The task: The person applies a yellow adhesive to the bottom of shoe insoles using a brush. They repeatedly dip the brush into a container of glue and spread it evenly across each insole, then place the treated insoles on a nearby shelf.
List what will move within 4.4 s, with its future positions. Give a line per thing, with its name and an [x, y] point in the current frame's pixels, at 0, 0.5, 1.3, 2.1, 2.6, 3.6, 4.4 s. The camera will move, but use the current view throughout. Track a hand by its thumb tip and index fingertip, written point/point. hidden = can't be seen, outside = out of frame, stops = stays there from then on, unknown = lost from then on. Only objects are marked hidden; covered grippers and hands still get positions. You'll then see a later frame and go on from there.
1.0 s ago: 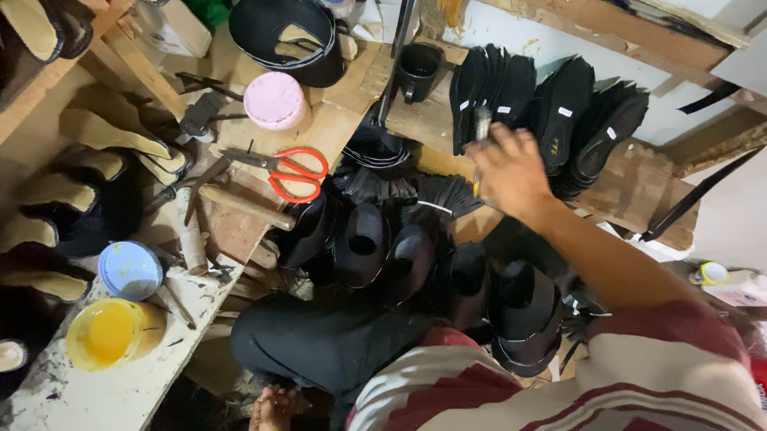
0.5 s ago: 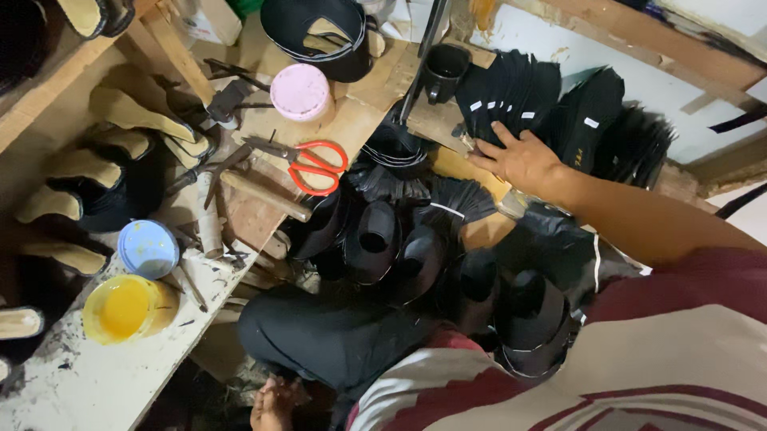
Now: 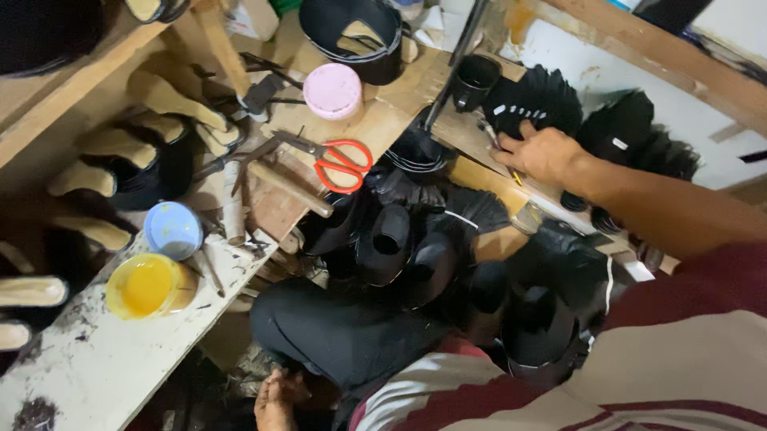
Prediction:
glue brush with yellow-tipped handle: [501, 153] [533, 126] [241, 310] [274, 293] [265, 305] [210, 293] [163, 224]
stack of black and tan insoles: [533, 105] [507, 148] outside [17, 353] [32, 356] [8, 318] [8, 318]
smaller stack of tan insoles: hidden hidden hidden hidden hidden [63, 367] [202, 391]
left hand: [272, 364]/[284, 366] [324, 346]/[331, 333] outside/[111, 399] [42, 372]/outside [78, 383]/[6, 386] [137, 406]/[54, 407] outside/[217, 366]
right hand: [520, 160]/[490, 152] [540, 161]/[502, 101] [246, 351]/[221, 302] [282, 319]/[256, 291] [274, 332]/[248, 305] [219, 332]/[187, 289] [154, 243]/[144, 226]

